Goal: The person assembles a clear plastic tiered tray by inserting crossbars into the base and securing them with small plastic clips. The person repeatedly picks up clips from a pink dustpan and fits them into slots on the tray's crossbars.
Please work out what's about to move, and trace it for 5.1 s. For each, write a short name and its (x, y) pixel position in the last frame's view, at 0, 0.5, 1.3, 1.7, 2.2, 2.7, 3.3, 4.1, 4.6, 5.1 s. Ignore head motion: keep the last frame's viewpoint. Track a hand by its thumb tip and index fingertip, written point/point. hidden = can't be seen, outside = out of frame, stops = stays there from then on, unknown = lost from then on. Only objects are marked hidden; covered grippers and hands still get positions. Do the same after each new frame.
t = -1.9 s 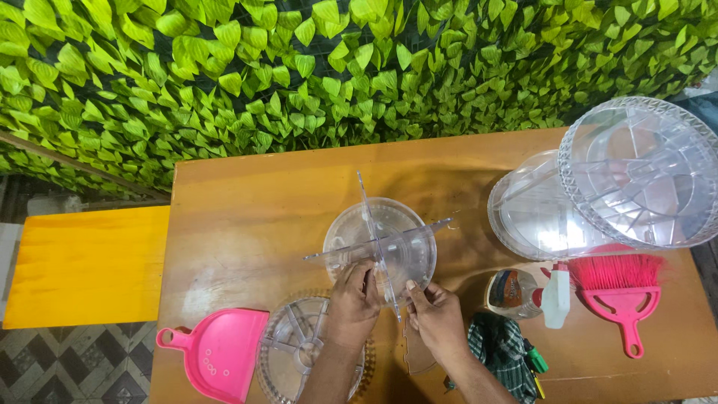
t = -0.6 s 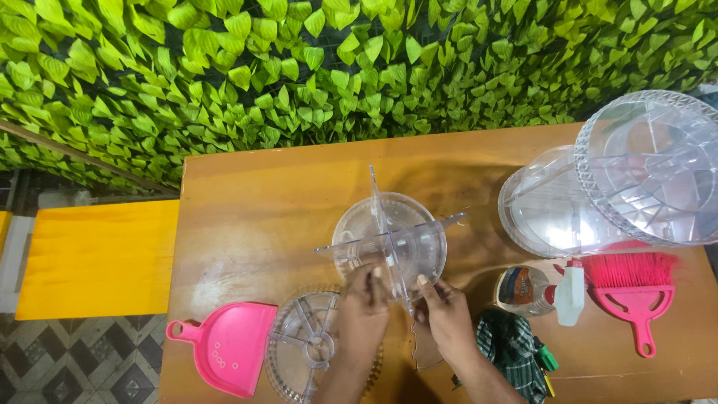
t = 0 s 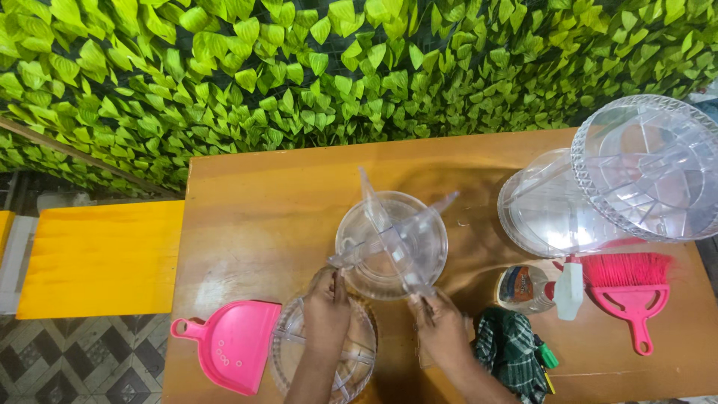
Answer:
clear quarter-circle shelf: (431, 346) (431, 346) (431, 346) (442, 342) (448, 342) (434, 306) (426, 278) (421, 269) stops
left hand: (341, 274)/(340, 268) (371, 294)/(366, 285) (382, 307)/(376, 297) (382, 309)/(375, 296) (386, 325)/(382, 312) (406, 325)/(411, 323) (379, 313)/(376, 300) (385, 313)/(383, 295) (391, 313)/(387, 293) (393, 308)/(386, 287)
right hand: (414, 303)/(413, 291) (439, 260)/(434, 249) (435, 358)/(456, 299) (438, 362)/(454, 307) (457, 331)/(457, 315) (446, 290)/(450, 275) (434, 282)/(429, 286) (430, 275)/(425, 276) stops

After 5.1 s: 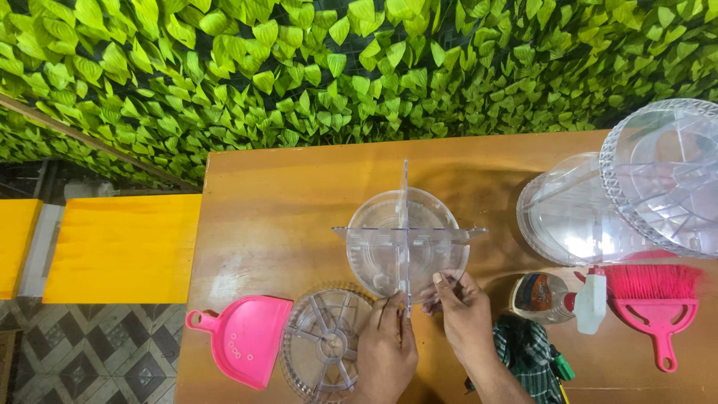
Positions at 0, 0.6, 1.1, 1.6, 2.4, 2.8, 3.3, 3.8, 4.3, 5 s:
small clear ring clip: hidden hidden hidden hidden hidden hidden (308, 330) (360, 307) (398, 280) (396, 281)
left hand: (405, 313)/(398, 292) (389, 325)/(385, 305) (294, 344)/(294, 330) (230, 376)/(227, 366) (234, 372)/(231, 366) (238, 364)/(236, 356) (304, 333)/(308, 325) (361, 312)/(361, 310) (395, 288)/(392, 277) (389, 297)/(395, 278)
right hand: (438, 277)/(433, 278) (457, 285)/(440, 269) (363, 331)/(361, 333) (247, 371)/(246, 362) (252, 368)/(258, 362) (250, 359)/(252, 353) (307, 332)/(307, 328) (403, 317)/(396, 316) (435, 275)/(432, 287) (434, 274)/(427, 287)

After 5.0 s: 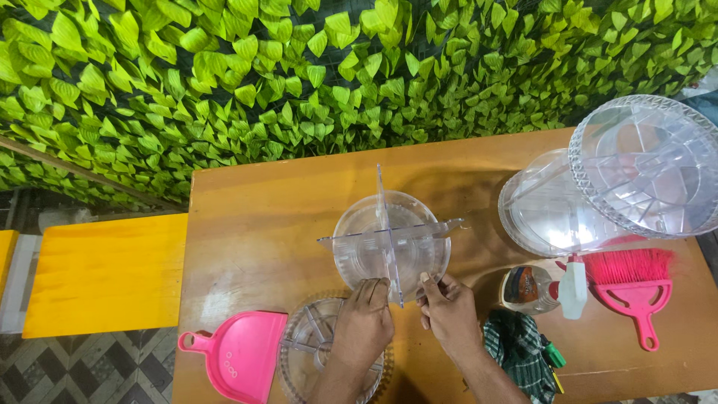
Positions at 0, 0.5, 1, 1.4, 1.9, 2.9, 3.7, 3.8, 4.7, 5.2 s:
right hand: (423, 277)/(418, 290) (423, 276)/(417, 289) (422, 275)/(414, 287) (420, 274)/(413, 287) (419, 276)/(411, 287) (419, 275)/(413, 288) (420, 273)/(411, 288) (419, 275)/(410, 290) (419, 277)/(411, 290) (411, 283)/(402, 294)

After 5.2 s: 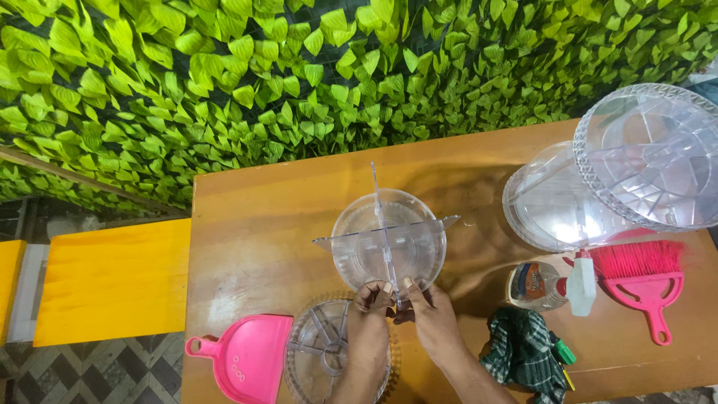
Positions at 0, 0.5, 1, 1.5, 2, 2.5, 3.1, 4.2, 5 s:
clear round tray with ribbed rim: (341, 353) (341, 353) (337, 359) (333, 367) (338, 388) (366, 377) (386, 268) (395, 230) (389, 227)
left hand: (388, 291)/(391, 290) (347, 326)/(348, 320) (301, 376)/(280, 350) (290, 395)/(276, 352) (276, 385)/(270, 361) (286, 393)/(266, 342) (309, 293)/(294, 241) (325, 282)/(311, 245) (307, 261)/(308, 236)
right hand: (409, 281)/(400, 292) (427, 300)/(405, 313) (386, 352)/(389, 328) (382, 366)/(383, 336) (400, 390)/(399, 357) (465, 352)/(458, 308) (479, 241)/(463, 213) (456, 193)/(441, 165) (451, 192)/(442, 168)

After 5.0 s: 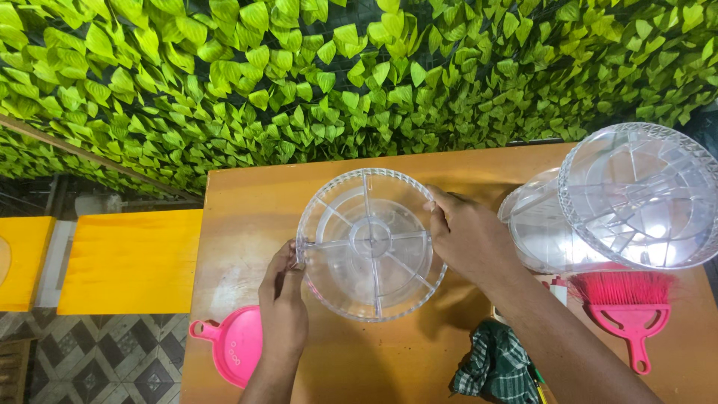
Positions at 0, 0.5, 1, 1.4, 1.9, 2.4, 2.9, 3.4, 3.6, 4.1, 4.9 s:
clear round tray base with crossbars: (370, 251) (370, 251) (370, 251) (370, 251) (370, 251) (372, 249) (372, 254) (372, 255) (374, 256) (382, 265) (381, 260)
clear round tray with ribbed rim: (371, 242) (375, 244) (375, 243) (374, 245) (370, 249) (369, 250) (370, 254) (372, 253) (377, 256) (385, 269) (385, 260)
left hand: (296, 265)/(300, 241) (296, 249)/(310, 242) (298, 252)/(310, 241) (327, 319)/(338, 299) (383, 332)/(360, 312) (330, 336)/(344, 322) (345, 337)/(355, 322) (342, 331)/(359, 316) (334, 327)/(353, 313) (318, 290)/(339, 312) (304, 299)/(329, 305)
right hand: (435, 212)/(430, 188) (438, 213)/(435, 188) (434, 206)/(430, 183) (458, 200)/(441, 213) (456, 254)/(445, 229) (444, 240)/(443, 204) (444, 242)/(440, 207) (446, 244)/(442, 214) (451, 258)/(451, 226) (459, 303)/(470, 282) (449, 250)/(455, 211)

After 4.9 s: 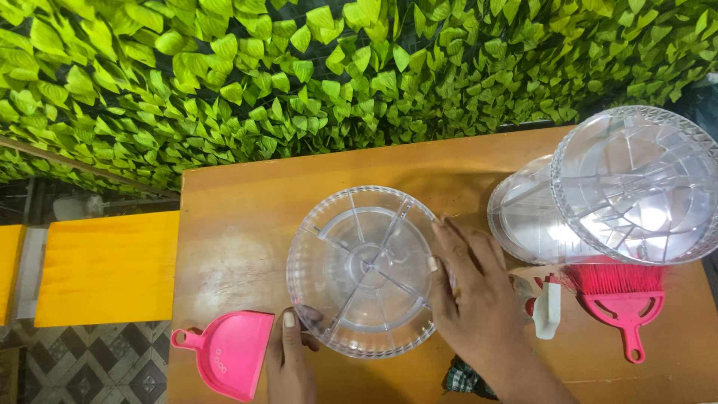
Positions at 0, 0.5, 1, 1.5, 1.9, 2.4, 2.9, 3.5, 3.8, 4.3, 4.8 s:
clear round tray with ribbed rim: (369, 270) (374, 270) (374, 270) (374, 270) (374, 270) (374, 270) (374, 270) (374, 270) (374, 270) (374, 270) (383, 283)
small clear ring clip: hidden hidden hidden hidden hidden hidden (238, 390) (362, 358) (390, 330) (451, 312) hidden
left hand: (286, 315)/(314, 318) (271, 349)/(263, 343) (213, 380)/(209, 377) (204, 393)/(197, 385) (210, 399)/(202, 384) (209, 395)/(201, 378) (224, 401)/(216, 394) (334, 382)/(326, 376) (366, 347)/(362, 340) (387, 337)/(391, 313) (388, 247)/(385, 208)
right hand: (435, 262)/(440, 220) (312, 354)/(308, 315) (223, 383)/(218, 360) (222, 380)/(222, 369) (222, 387)/(219, 375) (212, 382)/(214, 374) (256, 388)/(258, 378) (390, 366)/(387, 357) (410, 332)/(407, 324) (459, 314)/(457, 306) (436, 242)/(434, 233)

